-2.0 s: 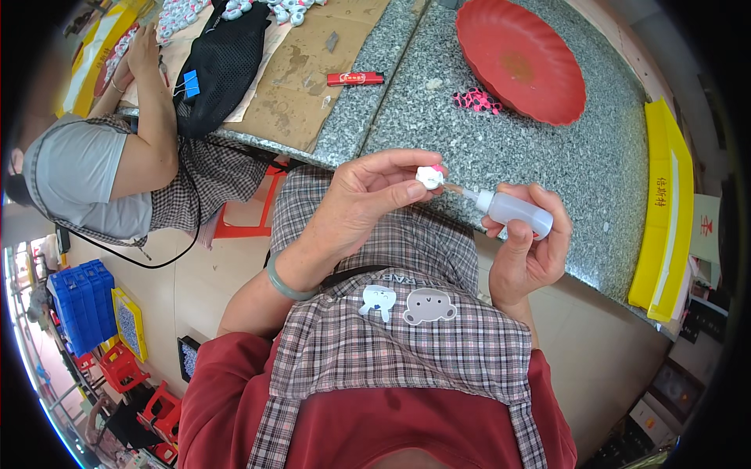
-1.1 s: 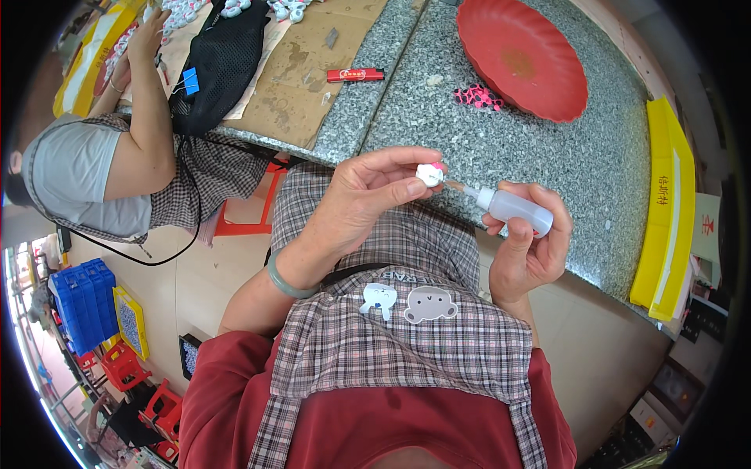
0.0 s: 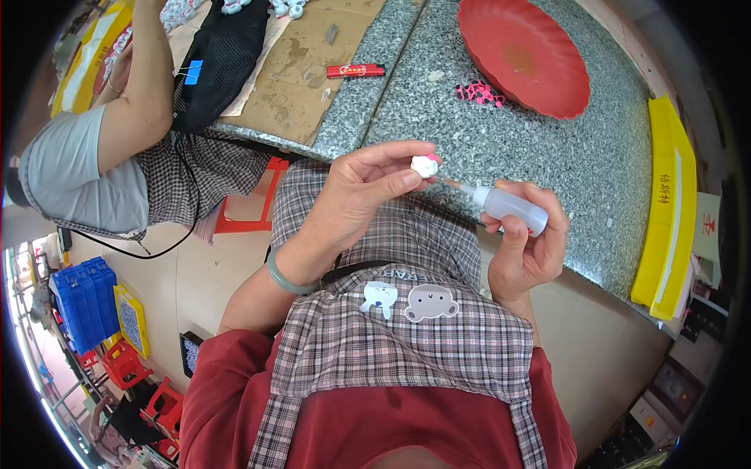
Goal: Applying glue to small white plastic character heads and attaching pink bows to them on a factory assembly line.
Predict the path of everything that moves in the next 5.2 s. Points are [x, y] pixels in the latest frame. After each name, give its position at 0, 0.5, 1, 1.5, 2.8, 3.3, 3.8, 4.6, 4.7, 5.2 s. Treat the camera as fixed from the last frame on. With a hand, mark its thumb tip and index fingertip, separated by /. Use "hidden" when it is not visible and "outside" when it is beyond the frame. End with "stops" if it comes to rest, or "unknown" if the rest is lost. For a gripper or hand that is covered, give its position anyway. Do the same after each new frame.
small translucent glue bottle: [510, 208] [512, 204] [525, 207] hidden hidden [516, 205] [516, 205] [526, 177] [522, 173] [503, 124]
right hand: [511, 216]/[532, 182] [515, 211]/[532, 176] [532, 216]/[546, 180] unknown

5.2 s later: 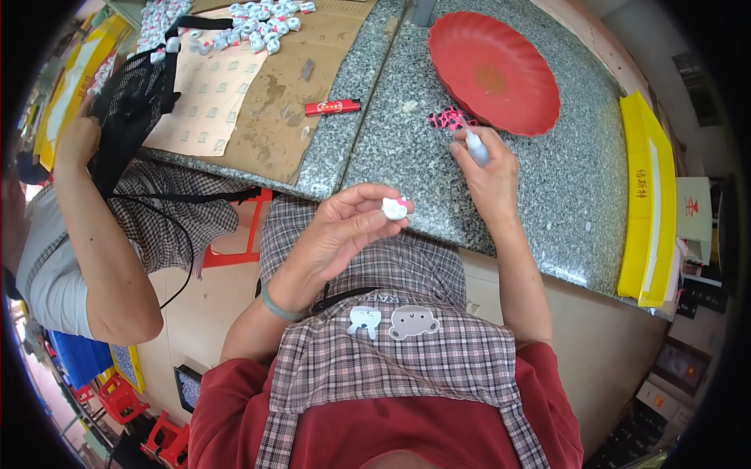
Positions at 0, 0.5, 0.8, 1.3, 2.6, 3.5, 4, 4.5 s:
small translucent glue bottle: [476, 148] [442, 124] [447, 133] [462, 213] [451, 222] [448, 213] [442, 198] [422, 212]
white plastic cat head: [395, 208] [394, 210] [390, 208] [404, 209] [406, 221] [411, 208] [396, 202] [379, 208]
tiny pink and black sunglasses piece: hidden hidden [424, 128] [414, 218] [412, 227] hidden hidden hidden
left hand: [383, 213]/[395, 192] [382, 215]/[395, 194] [377, 211]/[392, 191] [393, 215]/[405, 193] [404, 230]/[412, 208] [408, 215]/[412, 206] [386, 217]/[392, 204] [376, 214]/[380, 205]
right hand: [458, 146]/[466, 136] [434, 124]/[441, 117] [432, 134]/[436, 125] [425, 222]/[428, 215] [417, 226]/[431, 216] [416, 213]/[422, 206] [406, 203]/[415, 191] [390, 211]/[396, 203]

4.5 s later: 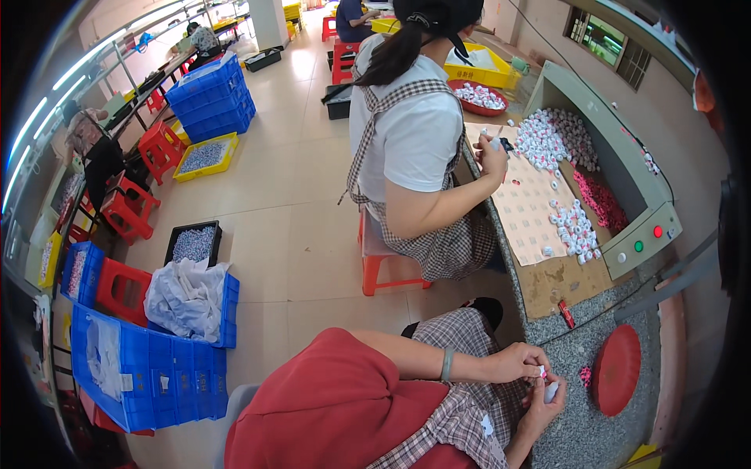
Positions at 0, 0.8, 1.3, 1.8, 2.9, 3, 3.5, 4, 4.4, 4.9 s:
small translucent glue bottle: [550, 392] [544, 401] [545, 393] [560, 397] [563, 402] [571, 409] [566, 426] [567, 421] [566, 422] [576, 417]
white plastic cat head: [541, 372] [538, 377] [538, 370] [541, 379] [551, 381] [561, 375] [609, 372] [607, 357] stops
tiny pink and black sunglasses piece: hidden hidden hidden [542, 381] [553, 383] [563, 378] hidden hidden hidden hidden
left hand: [540, 372]/[545, 371] [540, 378]/[543, 377] [540, 370]/[544, 368] [544, 368]/[546, 374] [555, 372]/[555, 377] [565, 371]/[568, 372] [605, 375]/[611, 370] [576, 254]/[578, 250] [572, 260]/[577, 253] [572, 356]/[579, 356]
right hand: [542, 378]/[545, 378] [542, 382]/[542, 386] [540, 374]/[541, 377] [553, 379]/[549, 383] [559, 388]/[555, 387] [567, 395]/[564, 393] [570, 419]/[573, 414] [573, 419]/[574, 413] [571, 418]/[574, 412] [579, 416]/[582, 411]

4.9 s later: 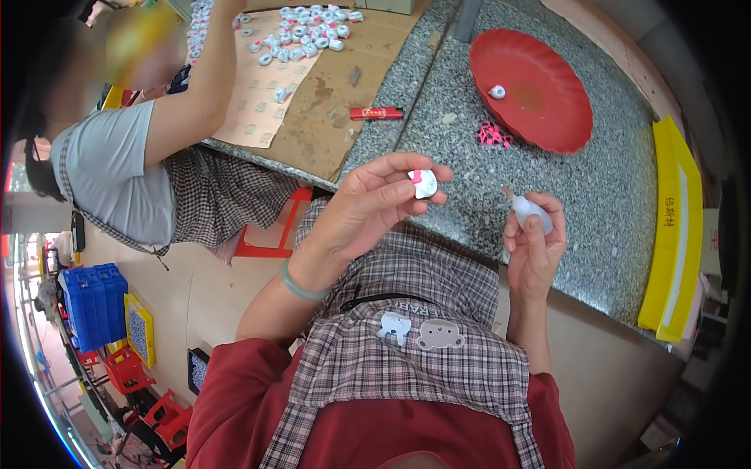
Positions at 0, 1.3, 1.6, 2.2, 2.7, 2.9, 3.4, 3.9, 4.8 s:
small translucent glue bottle: [530, 215] [526, 236] [523, 238] [521, 238] [520, 241] [518, 242] [514, 241] [520, 246] [524, 250]
white plastic cat head: [422, 183] [442, 211] [441, 211] [439, 211] [436, 211] [434, 208] [440, 216] [440, 218] hidden
left hand: [409, 177]/[430, 158] [433, 221]/[445, 191] [434, 220]/[443, 192] unknown
right hand: [531, 214]/[533, 196] [528, 246]/[546, 202] [519, 247]/[543, 207] [521, 246]/[539, 207] [514, 248]/[536, 214] [513, 251]/[536, 216] [513, 248]/[529, 214] [511, 255]/[535, 220] [513, 260]/[540, 225]

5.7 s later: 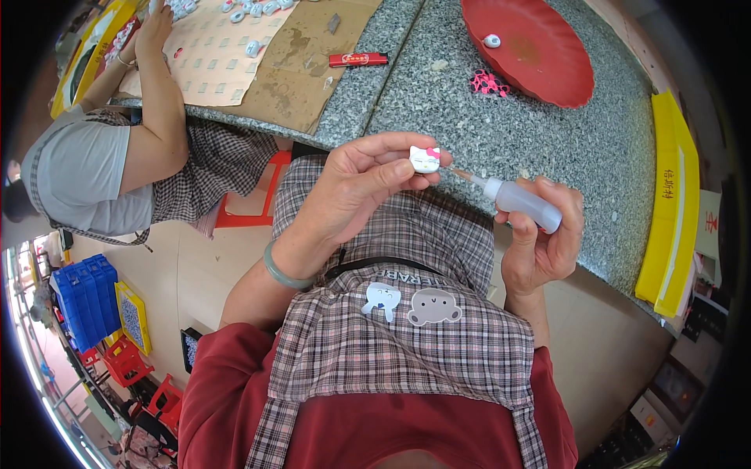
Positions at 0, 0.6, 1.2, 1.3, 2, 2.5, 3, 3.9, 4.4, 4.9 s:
small translucent glue bottle: [524, 204] [522, 199] [522, 198] [521, 197] [514, 148] [484, 90] [478, 97] [497, 153] [478, 172] [466, 176]
tiny pink and black sunglasses piece: hidden hidden hidden hidden hidden hidden [463, 89] [446, 154] [429, 181] [426, 178]
right hand: [516, 212]/[544, 178] [512, 207]/[537, 170] [517, 206]/[537, 169] [516, 205]/[536, 169] [499, 140]/[508, 127] [476, 90]/[486, 82] [469, 94]/[473, 83] [458, 153]/[460, 147] [439, 183]/[448, 174] [431, 182]/[441, 170]

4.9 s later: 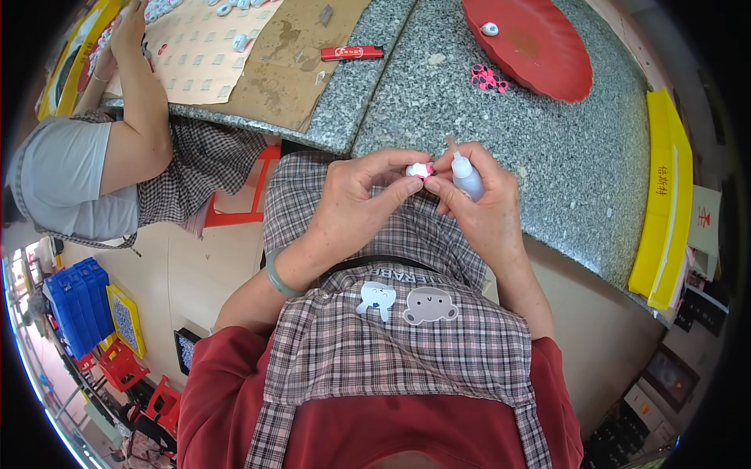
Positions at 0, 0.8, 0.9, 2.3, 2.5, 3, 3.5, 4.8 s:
small translucent glue bottle: [466, 176] [457, 177] [462, 180] [471, 180] [465, 181] [462, 169] [491, 124] [505, 155]
white plastic cat head: [418, 171] [419, 183] [420, 178] [425, 174] [427, 173] [423, 154] [454, 109] [539, 70]
left hand: [415, 183]/[423, 158] [418, 189]/[425, 172] [418, 185]/[424, 169] [408, 171]/[425, 151] [417, 177]/[426, 147] [416, 161]/[425, 135] [448, 120]/[454, 95] [373, 121]/[403, 101]
right hand: [430, 181]/[441, 170] [427, 191]/[437, 175] [423, 186]/[437, 174] [435, 177]/[439, 167] [429, 180]/[436, 164] [433, 164]/[440, 153] [463, 113]/[464, 105] [507, 148]/[504, 122]

